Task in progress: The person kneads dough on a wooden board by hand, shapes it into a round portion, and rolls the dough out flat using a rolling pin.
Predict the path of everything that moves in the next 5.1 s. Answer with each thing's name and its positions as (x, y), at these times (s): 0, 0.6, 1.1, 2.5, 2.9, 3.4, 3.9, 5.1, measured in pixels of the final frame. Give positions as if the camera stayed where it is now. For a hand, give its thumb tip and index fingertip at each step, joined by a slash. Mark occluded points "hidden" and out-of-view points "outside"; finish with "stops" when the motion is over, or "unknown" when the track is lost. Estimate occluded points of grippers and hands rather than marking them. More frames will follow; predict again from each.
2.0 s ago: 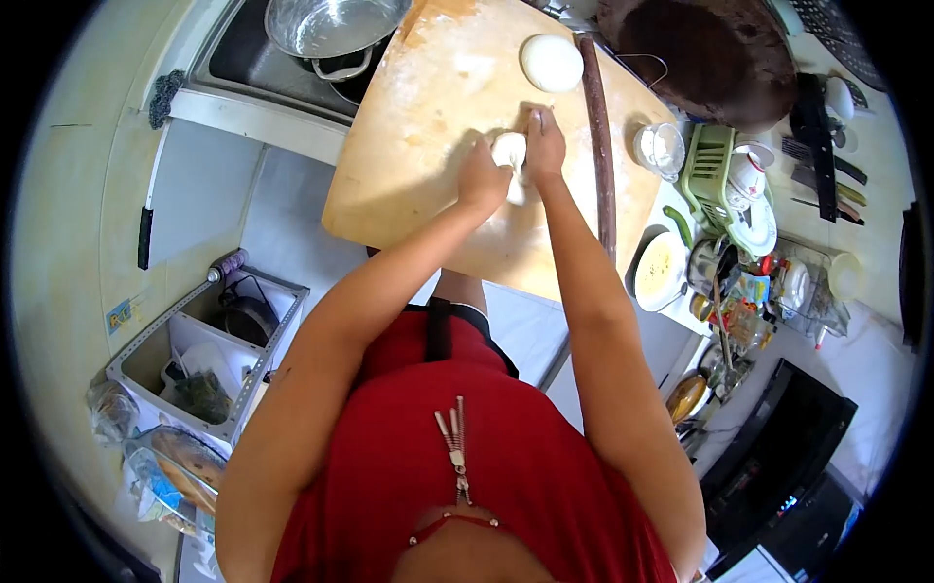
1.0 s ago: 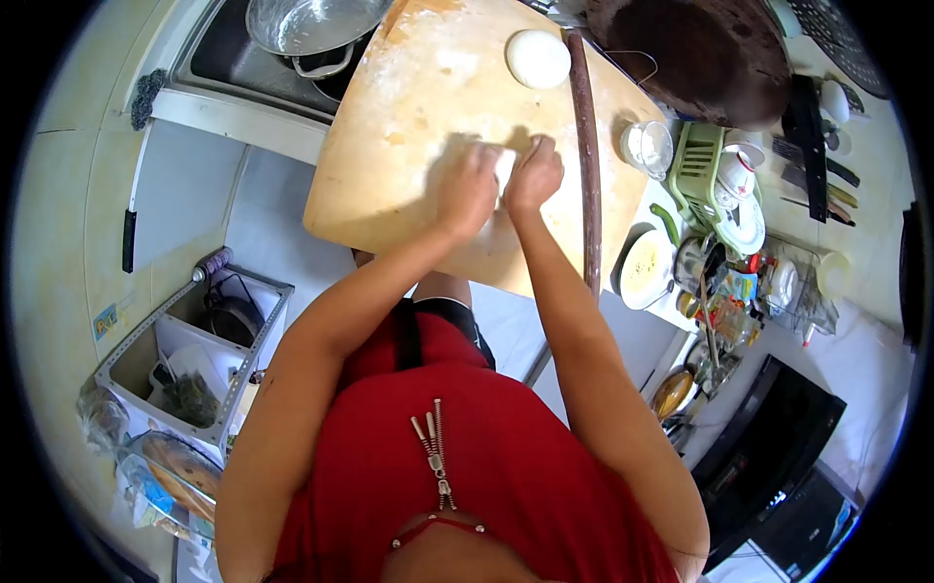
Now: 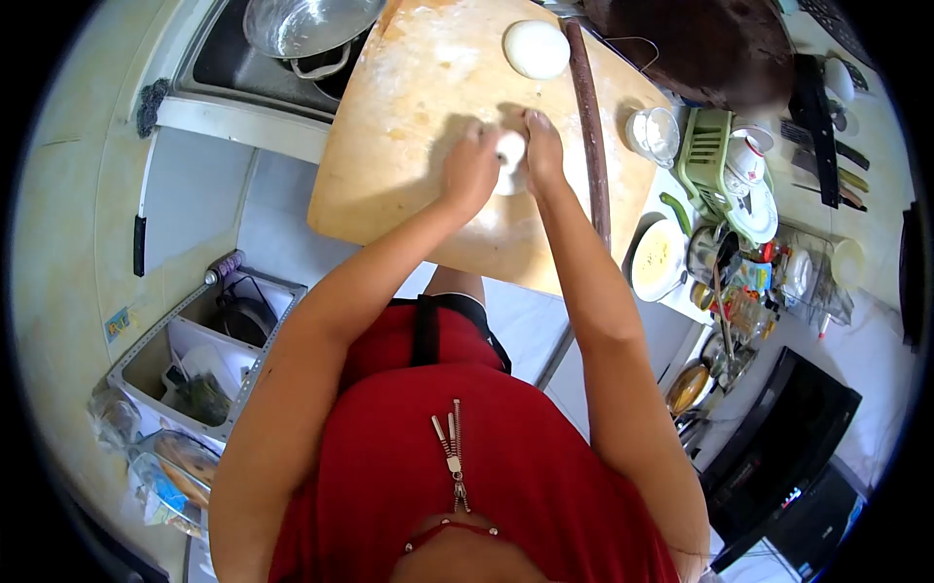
white dough portion: (509, 157) (505, 147) (504, 137) (517, 137) (509, 140) (518, 162) (527, 164) (528, 157)
left hand: (500, 159)/(494, 135) (500, 153)/(491, 127) (507, 152)/(487, 126) (516, 145)/(505, 118) (508, 152)/(501, 123) (507, 161)/(518, 149) (511, 165)/(520, 153) (510, 167)/(525, 146)
right hand: (528, 115)/(512, 112) (528, 105)/(518, 105) (539, 94)/(542, 99) (544, 103)/(538, 102) (550, 109)/(551, 112) (546, 145)/(544, 144) (554, 136)/(537, 137) (558, 146)/(548, 147)

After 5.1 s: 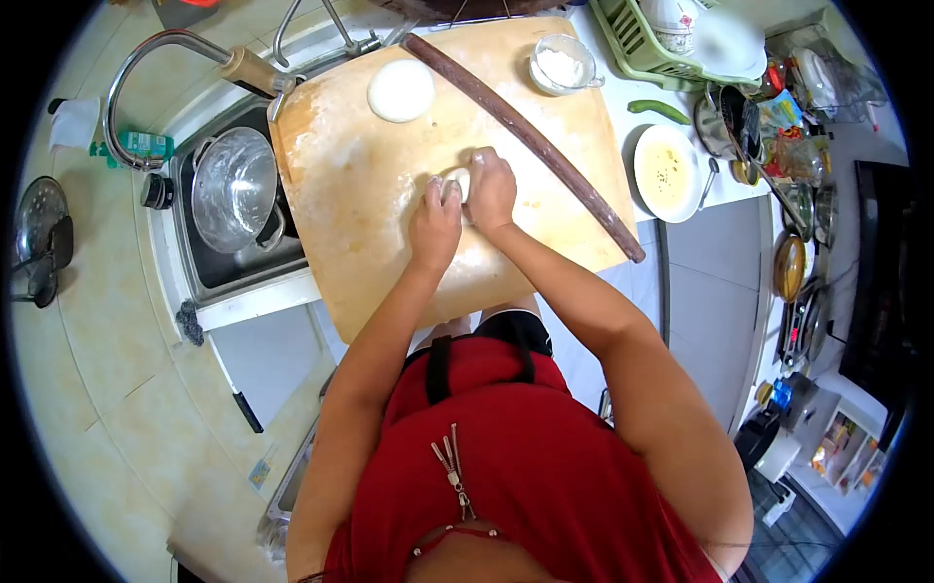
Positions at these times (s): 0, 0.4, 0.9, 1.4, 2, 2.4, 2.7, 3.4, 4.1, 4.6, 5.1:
white dough portion: (458, 187) (456, 183) (449, 179) (447, 180) (454, 212) (466, 232) (458, 234) (455, 212) (445, 213) (455, 211) (491, 247)
left hand: (453, 204)/(449, 180) (449, 190)/(433, 168) (449, 190)/(438, 166) (452, 195)/(441, 169) (458, 251)/(449, 235) (377, 246)/(387, 239) (392, 247)/(402, 239) (346, 272)/(348, 264) (355, 275)/(352, 266) (352, 236)/(351, 229) (396, 84)/(363, 87)
right hand: (473, 159)/(470, 164) (456, 140)/(447, 147) (456, 143)/(452, 148) (461, 150)/(451, 154) (459, 220)/(463, 175) (457, 258)/(472, 204) (451, 261)/(454, 218) (456, 248)/(448, 203) (411, 197)/(407, 155) (450, 214)/(456, 165) (493, 245)/(512, 221)

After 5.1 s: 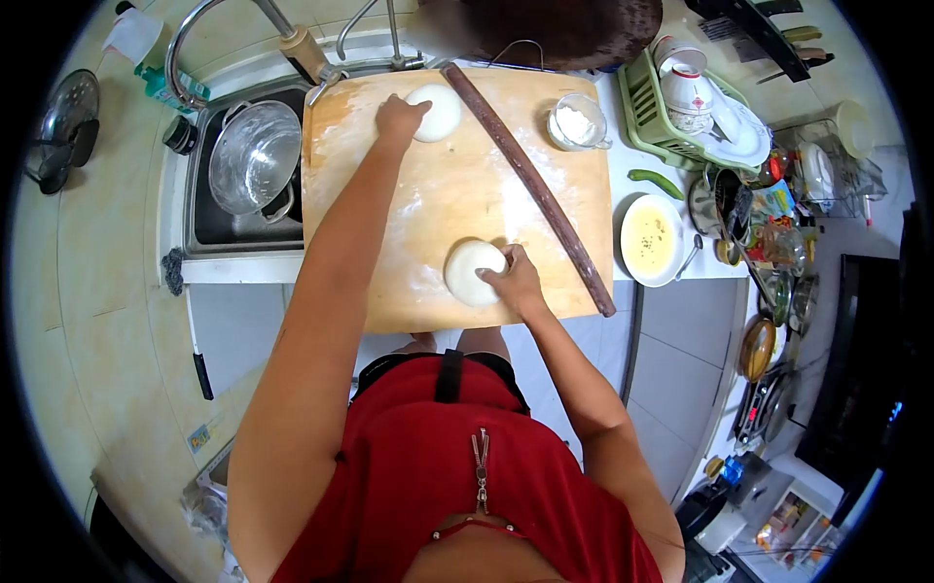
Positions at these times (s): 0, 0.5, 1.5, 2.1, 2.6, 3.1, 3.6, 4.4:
white dough portion: (476, 273) (462, 123) (435, 121) stops
white dough portion: (432, 112) (403, 180) (439, 237) stops
long brown wooden rolling pin: (534, 182) (534, 182) (471, 213) (454, 254) (458, 217) (457, 268) (455, 248) (455, 228)
left hand: (428, 105)/(398, 100) (399, 185)/(388, 175) (359, 237)/(334, 215) (394, 219)/(387, 191) (407, 162)/(389, 132) (388, 251)/(373, 220) (398, 220)/(378, 187) (394, 192)/(377, 163)
right hand: (478, 270)/(501, 253) (478, 115)/(493, 110) (519, 272)/(519, 247) (483, 245)/(501, 215) (488, 180)/(504, 152) (472, 280)/(490, 247) (478, 240)/(491, 207) (472, 211)/(492, 181)

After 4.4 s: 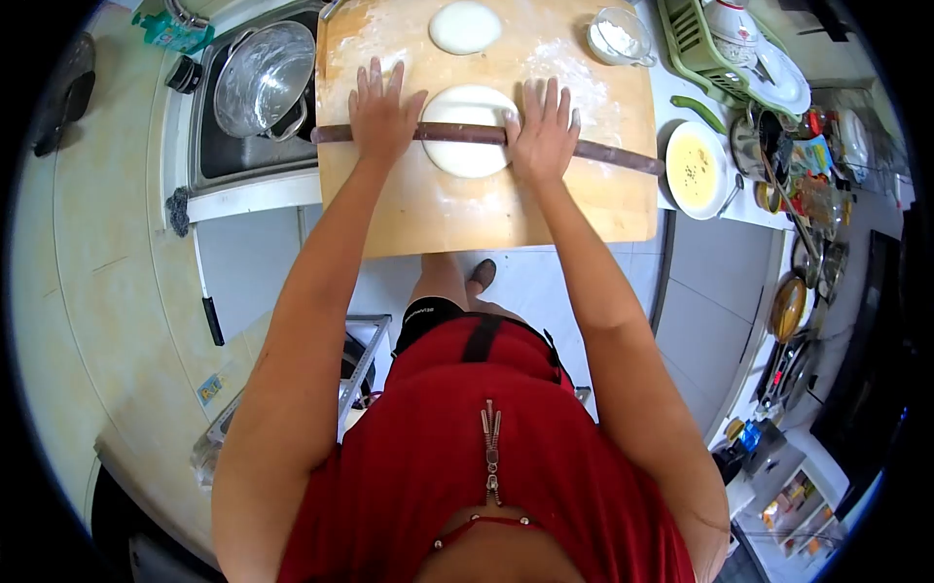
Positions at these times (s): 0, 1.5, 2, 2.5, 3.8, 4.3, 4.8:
white dough portion: (470, 131) (470, 131) (470, 131) (474, 129) (500, 144) stops
long brown wooden rolling pin: (489, 136) (481, 119) (502, 168) (597, 180) (593, 204) (520, 195) (517, 140)
left hand: (420, 96)/(400, 66) (421, 75)/(403, 42) (389, 172)/(355, 152) (450, 111)/(431, 103) (487, 171)/(472, 171) (436, 172)/(423, 142) (445, 84)/(431, 51)
right hand: (509, 115)/(531, 84) (503, 100)/(524, 70) (544, 201)/(550, 178) (611, 259)/(631, 245) (614, 275)/(631, 258) (551, 214)/(556, 190) (558, 110)/(570, 75)

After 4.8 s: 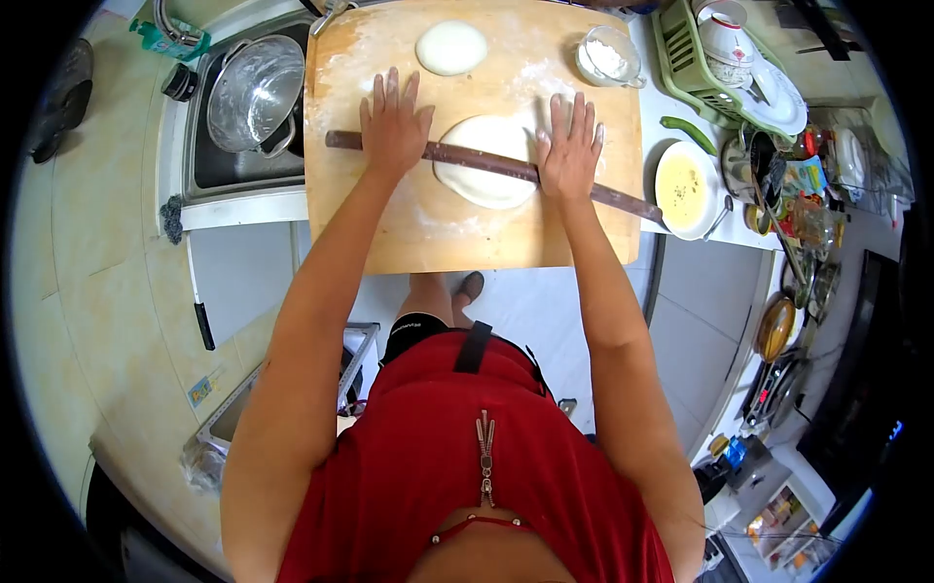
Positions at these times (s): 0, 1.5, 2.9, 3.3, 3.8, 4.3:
white dough portion: (487, 162) (487, 162) (479, 152) (454, 155) stops
long brown wooden rolling pin: (498, 165) (495, 142) (481, 295) (474, 249) (461, 182) (470, 144)
left hand: (429, 108)/(416, 73) (438, 62)/(417, 29) (471, 128)/(446, 117) (376, 188)/(354, 166) (393, 126)/(384, 94) (411, 63)/(396, 32)
right hand: (541, 135)/(554, 99) (536, 97)/(560, 67) (507, 304)/(502, 287) (516, 270)/(513, 246) (495, 176)/(517, 140) (515, 107)/(540, 82)

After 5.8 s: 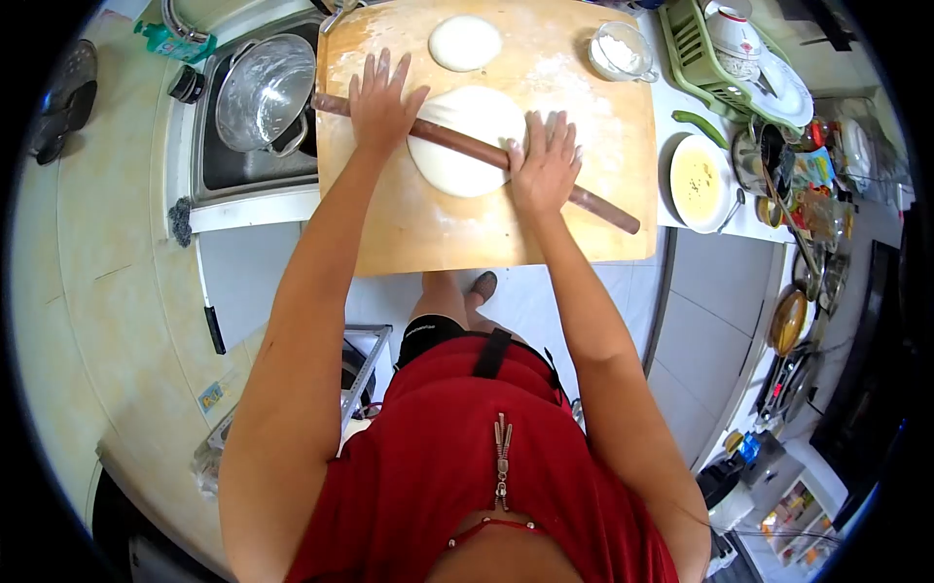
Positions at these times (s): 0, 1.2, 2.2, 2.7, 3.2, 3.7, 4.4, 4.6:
white dough portion: (468, 141) (431, 153) (480, 154) (480, 122) (481, 161) (481, 161) (503, 171) (479, 144)
long brown wooden rolling pin: (480, 150) (602, 200) (488, 188) (492, 135) (484, 191) (490, 217) (489, 260) (500, 260)
left hand: (425, 88)/(407, 55) (399, 162)/(386, 164) (432, 145)/(420, 116) (443, 61)/(425, 35) (430, 161)/(413, 127) (423, 209)/(415, 175) (500, 142)/(490, 114) (457, 115)/(436, 108)
right hand: (512, 144)/(538, 115) (612, 277)/(634, 264) (524, 193)/(544, 153) unknown

